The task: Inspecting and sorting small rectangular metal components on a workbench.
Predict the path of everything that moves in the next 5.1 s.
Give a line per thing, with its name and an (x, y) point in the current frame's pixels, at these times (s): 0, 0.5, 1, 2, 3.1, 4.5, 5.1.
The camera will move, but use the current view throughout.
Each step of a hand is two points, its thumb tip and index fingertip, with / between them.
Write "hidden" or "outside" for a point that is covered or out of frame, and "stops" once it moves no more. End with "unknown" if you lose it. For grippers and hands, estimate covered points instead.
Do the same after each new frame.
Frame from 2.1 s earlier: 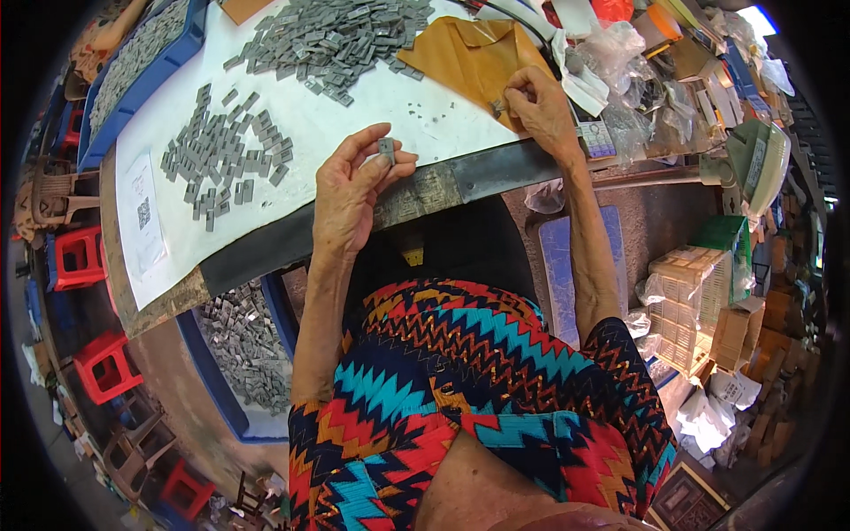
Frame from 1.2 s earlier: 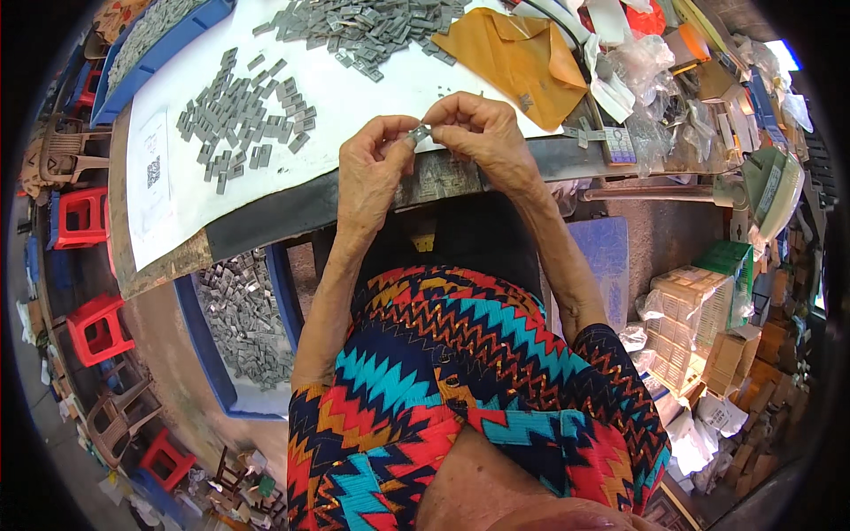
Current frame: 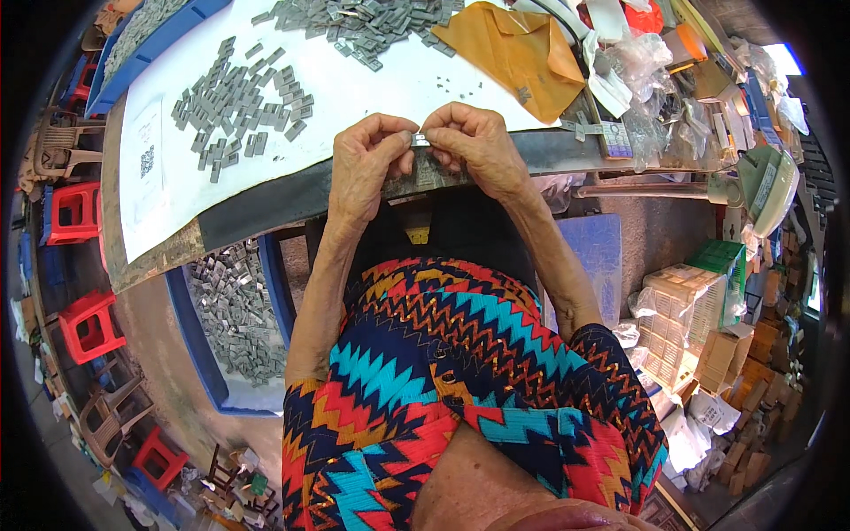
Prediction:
small grey metal plate: (420, 138) (419, 141) (413, 142) (297, 134) stops
left hand: (407, 136)/(416, 133) (409, 145)/(415, 135) (406, 148)/(404, 135) (298, 147)/(292, 136) (274, 325)/(284, 288) (406, 436)/(415, 412) (382, 499)/(401, 469)
right hand: (429, 135)/(426, 134) (426, 135)/(425, 137) (424, 138)/(421, 138) (462, 122)/(452, 122) (519, 125)/(510, 125) (546, 78)/(549, 75) (549, 80)/(553, 76)

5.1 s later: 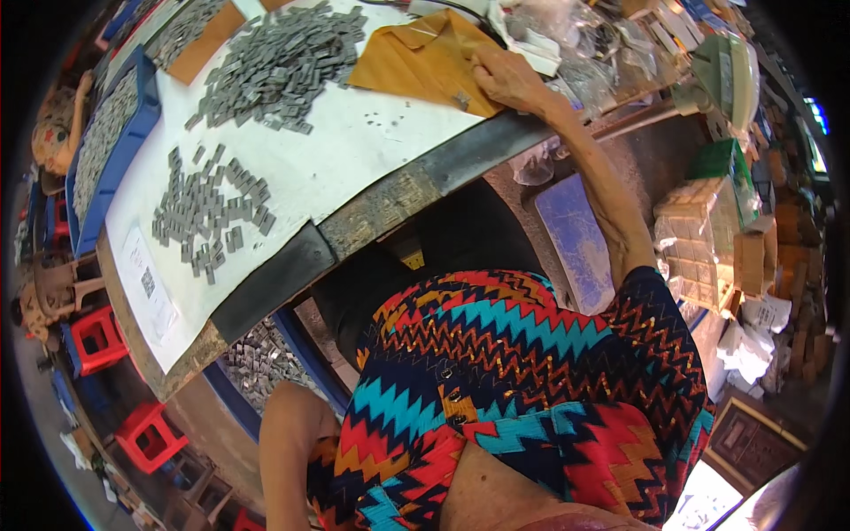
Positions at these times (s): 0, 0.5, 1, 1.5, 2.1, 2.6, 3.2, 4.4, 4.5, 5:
small grey metal plate: hidden hidden (306, 132) (323, 135) (351, 154) (353, 165) (354, 169) (361, 180) (365, 179) (374, 180)
tiny metal clip: hidden (487, 64) (440, 87) (416, 96) (383, 124) (369, 153) (370, 163) (378, 171) (376, 176) hidden
left hand: (408, 513)/(417, 486) (287, 151)/(291, 135) (300, 140)/(306, 126) (323, 144)/(322, 135) (344, 153)/(339, 146) (349, 165)/(346, 159) (358, 168)/(355, 154) (347, 176)/(347, 174) (350, 178)/(350, 176) (361, 183)/(362, 181)
right hand: (478, 68)/(481, 62) (492, 61)/(489, 67) (451, 82)/(440, 81) (424, 93)/(412, 91) (391, 116)/(385, 121) (375, 146)/(375, 149) (382, 158)/(377, 160) (389, 166)/(386, 167) (386, 171)/(384, 171) (389, 172)/(388, 176)

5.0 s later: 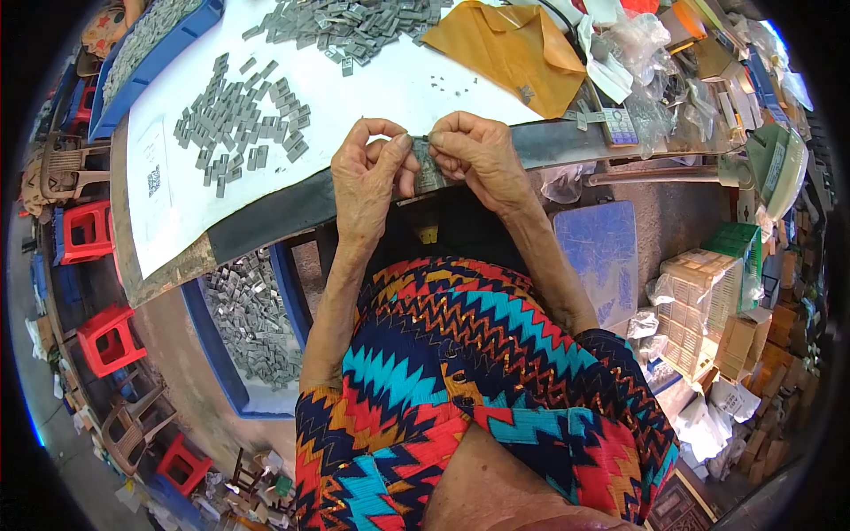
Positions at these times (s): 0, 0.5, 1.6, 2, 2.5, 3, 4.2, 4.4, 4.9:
small grey metal plate: (418, 141) (415, 145) (410, 154) (409, 154) (335, 131) (315, 131) hidden hidden hidden
left hand: (405, 139)/(405, 138) (408, 153)/(406, 141) (408, 157)/(409, 147) (409, 162)/(403, 143) (340, 142)/(334, 132) (320, 140)/(311, 131) (342, 100)/(339, 85) (341, 99)/(344, 80) (340, 97)/(346, 75)
right hand: (436, 137)/(433, 141) (434, 142)/(433, 146) (423, 149)/(420, 148) (423, 144)/(421, 147) (413, 124)/(404, 123) (450, 127)/(437, 125) (537, 86)/(537, 80) (533, 93)/(535, 89) (531, 93)/(537, 87)

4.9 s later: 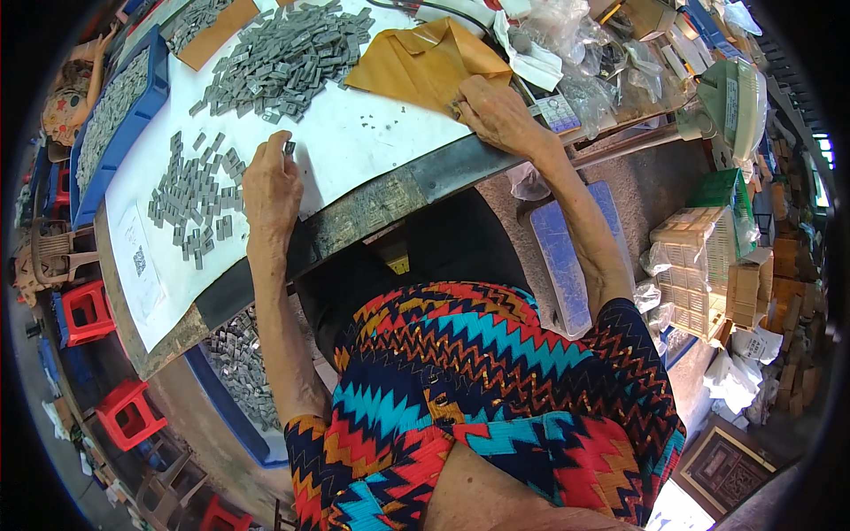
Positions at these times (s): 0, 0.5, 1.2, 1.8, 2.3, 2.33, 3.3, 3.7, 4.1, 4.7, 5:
small grey metal plate: (288, 147) (345, 168) (357, 151) (367, 138) (362, 141) (362, 140) (374, 157) (378, 167) stops
tiny metal clip: hidden (459, 97) (398, 123) (373, 136) (370, 133) (371, 131) hidden hidden hidden hidden hidden
left hand: (284, 157)/(284, 135) (342, 174)/(346, 149) (382, 136)/(391, 132) (365, 134)/(367, 137) (362, 148)/(366, 138) (362, 148)/(365, 137) (362, 158)/(371, 152) (364, 163)/(373, 158) (369, 168)/(380, 162) stops
right hand: (462, 106)/(467, 98) (468, 92)/(473, 93) (406, 117)/(417, 129) (379, 130)/(388, 143) (377, 133)/(384, 140) (378, 133)/(385, 140) (383, 151)/(390, 153) (385, 158)/(390, 162) (390, 164)/(392, 167) stops

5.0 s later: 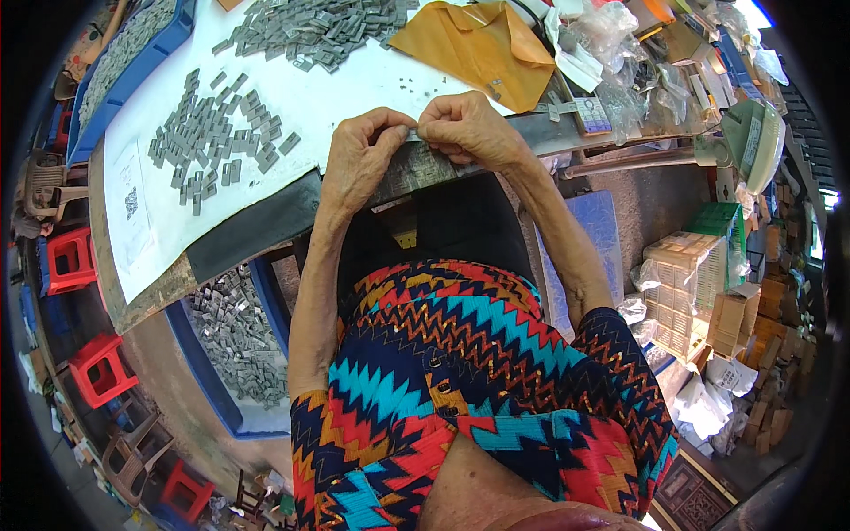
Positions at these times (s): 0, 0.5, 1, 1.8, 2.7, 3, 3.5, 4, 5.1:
small grey metal plate: (413, 134) (415, 131) (372, 120) (292, 112) hidden hidden hidden hidden hidden
small grey metal plate: hidden hidden hidden hidden hidden hidden (330, 69) (333, 83) (344, 84)
left hand: (404, 131)/(412, 130) (410, 141)/(409, 120) (373, 128)/(368, 114) (291, 120)/(285, 111) (329, 71)/(318, 55) (336, 77)/(322, 68) (337, 80)/(333, 70) (334, 88)/(327, 81) (342, 94)/(346, 82)
right hand: (421, 132)/(427, 137) (424, 122)/(430, 131) (423, 108)/(420, 117) (447, 109)/(443, 118) (497, 94)/(488, 99) (519, 79)/(515, 79) (500, 81)/(503, 77) (498, 85)/(505, 81) (506, 74)/(503, 71)

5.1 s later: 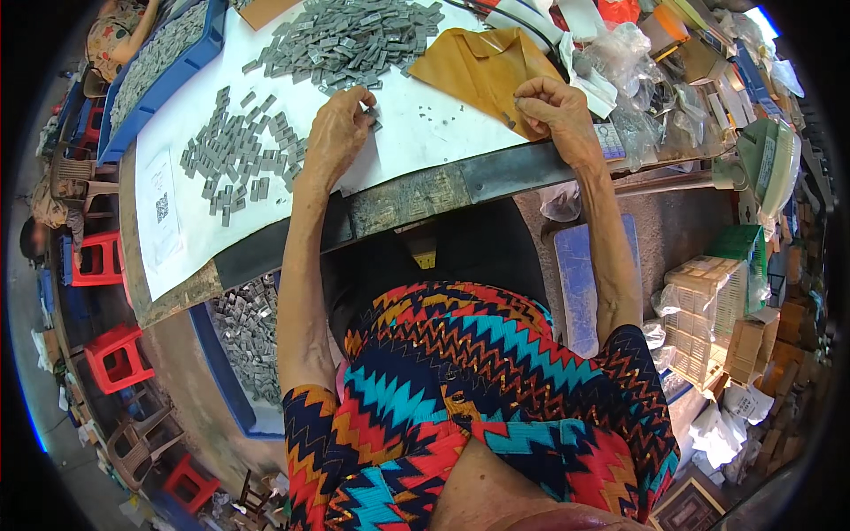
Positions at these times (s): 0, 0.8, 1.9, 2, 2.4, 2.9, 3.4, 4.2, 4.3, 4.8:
small grey metal plate: (368, 109) (415, 135) (422, 151) (422, 150) (418, 151) (421, 150) (418, 146) (413, 150) (411, 150) (324, 112)
left hand: (366, 118)/(370, 107) (410, 136)/(416, 127) (415, 148)/(423, 139) (415, 149)/(422, 140) (412, 149)/(420, 141) (423, 160)/(422, 143) (415, 157)/(408, 142) (413, 159)/(407, 141) (408, 159)/(403, 142) (325, 120)/(319, 113)
right hand: (522, 101)/(519, 97) (442, 131)/(439, 131) (430, 153)/(431, 146) (430, 153)/(430, 147) (425, 153)/(423, 150) (429, 145)/(428, 144) (431, 140)/(420, 138) (423, 144)/(417, 144) (422, 143)/(415, 143) (440, 134)/(430, 126)

